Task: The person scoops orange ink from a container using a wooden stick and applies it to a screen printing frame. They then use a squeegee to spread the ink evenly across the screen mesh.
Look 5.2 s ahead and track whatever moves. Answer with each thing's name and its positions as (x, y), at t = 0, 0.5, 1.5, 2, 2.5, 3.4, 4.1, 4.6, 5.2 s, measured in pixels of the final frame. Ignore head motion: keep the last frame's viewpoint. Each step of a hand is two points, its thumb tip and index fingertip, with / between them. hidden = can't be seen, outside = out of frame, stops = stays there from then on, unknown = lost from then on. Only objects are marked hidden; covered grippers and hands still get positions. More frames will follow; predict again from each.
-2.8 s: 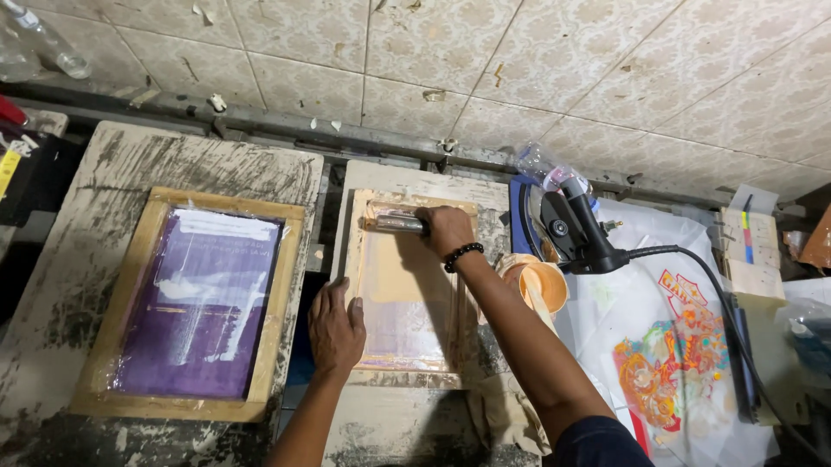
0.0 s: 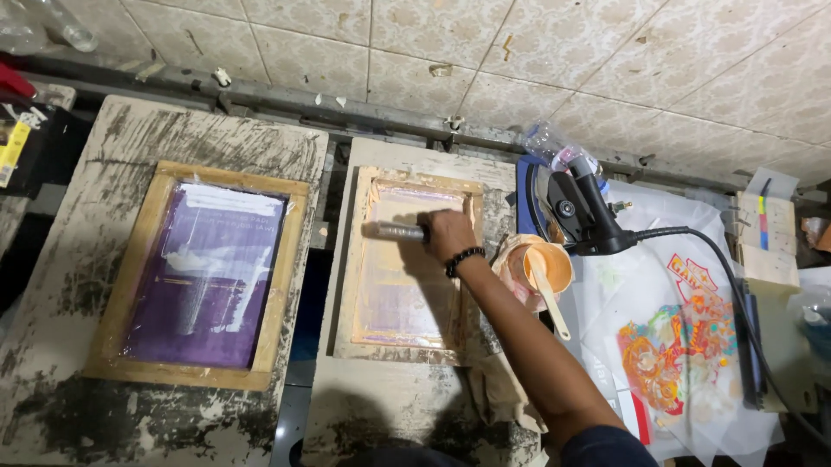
small metal-handled squeegee: (408, 233) (404, 233) (402, 281) (402, 271) (400, 224) (407, 286) (403, 276) (401, 257) (399, 225)
right hand: (426, 241)/(426, 236) (420, 235)/(416, 230) (424, 279)/(421, 281) (416, 273)/(412, 272) (420, 227)/(421, 227) (429, 285)/(425, 281) (425, 284)/(426, 282) (418, 262)/(410, 256) (425, 230)/(422, 227)

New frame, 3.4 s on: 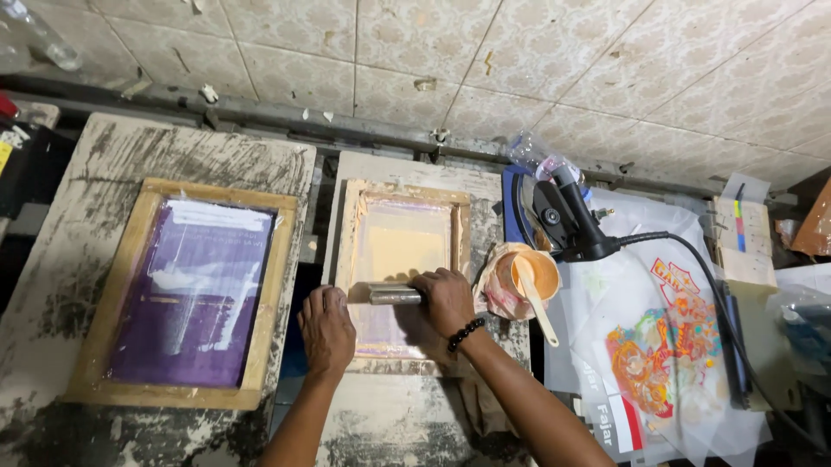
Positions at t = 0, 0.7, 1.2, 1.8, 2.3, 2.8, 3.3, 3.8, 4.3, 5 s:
small metal-handled squeegee: (400, 294) (396, 285) (394, 266) (391, 234) (399, 240) (403, 248) (392, 280) (393, 260) (393, 221) (396, 242)
right hand: (422, 293)/(418, 290) (418, 292)/(419, 290) (411, 271)/(403, 264) (417, 238)/(414, 236) (416, 253)/(414, 249) (420, 255)/(414, 249) (410, 283)/(409, 284) (404, 263)/(401, 259) (417, 231)/(413, 223) (411, 247)/(407, 243)

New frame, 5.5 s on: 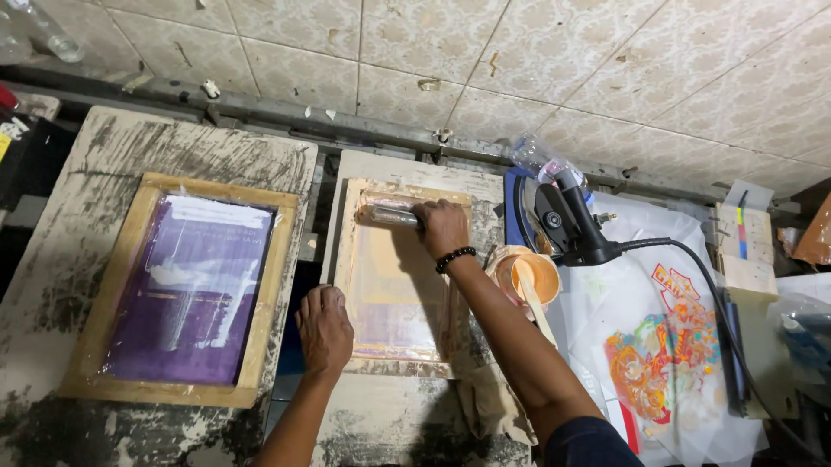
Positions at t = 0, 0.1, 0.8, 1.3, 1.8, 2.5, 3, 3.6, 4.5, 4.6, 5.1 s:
small metal-handled squeegee: (401, 217) (399, 213) (398, 238) (414, 217) (410, 274) (398, 265) (397, 218) (400, 255) (392, 247) (391, 276) (394, 243)
right hand: (422, 231)/(418, 222) (420, 223)/(416, 215) (415, 245)/(410, 243) (430, 226)/(426, 222) (429, 272)/(430, 275) (410, 267)/(406, 260) (415, 226)/(415, 219) (418, 262)/(416, 259) (413, 252)/(413, 246) (414, 278)/(411, 275) (409, 252)/(406, 246)

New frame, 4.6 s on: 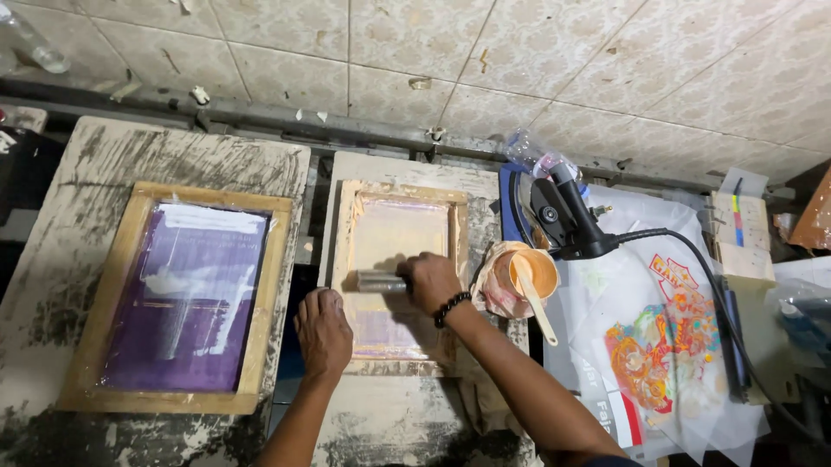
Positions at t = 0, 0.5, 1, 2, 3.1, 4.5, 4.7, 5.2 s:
small metal-handled squeegee: (388, 282) (390, 249) (394, 220) (393, 266) (408, 284) (395, 274) (391, 256) (397, 226)
right hand: (411, 283)/(408, 280) (405, 257)/(402, 252) (416, 229)/(409, 222) (407, 270)/(401, 262) (427, 293)/(429, 287) (414, 276)/(415, 277) (405, 263)/(400, 257) (420, 233)/(419, 229)

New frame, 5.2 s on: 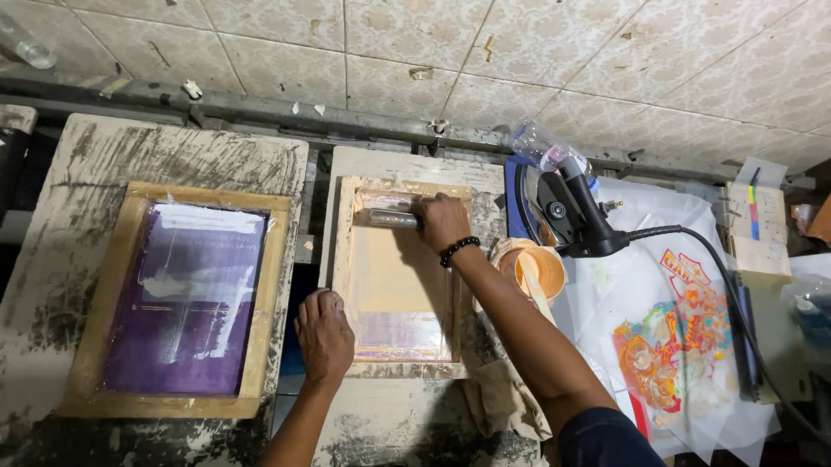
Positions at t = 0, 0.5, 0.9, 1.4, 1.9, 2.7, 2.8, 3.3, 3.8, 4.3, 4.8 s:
small metal-handled squeegee: (399, 219) (401, 297) (399, 297) (408, 221) (410, 289) (399, 208) (395, 221) (400, 275) (405, 272) (405, 260) (404, 238)
right hand: (422, 226)/(422, 222) (421, 294)/(422, 294) (415, 296)/(411, 295) (431, 228)/(428, 225) (428, 297)/(431, 288) (419, 222)/(417, 214) (412, 229)/(411, 222) (421, 277)/(421, 278) (425, 276)/(425, 276) (429, 262)/(428, 263) (419, 251)/(419, 249)

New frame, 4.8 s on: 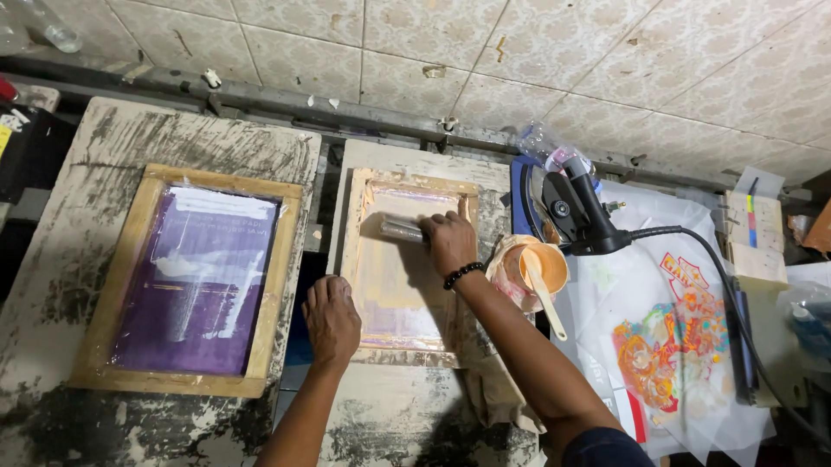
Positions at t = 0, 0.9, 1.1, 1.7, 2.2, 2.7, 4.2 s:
small metal-handled squeegee: (410, 230) (392, 257) (394, 305) (406, 289) (415, 240) (412, 271) (402, 227)
right hand: (425, 242)/(424, 241) (412, 258)/(413, 259) (413, 300)/(417, 299) (426, 282)/(422, 284) (435, 235)/(432, 237) (431, 277)/(432, 274) (419, 239)/(416, 237)

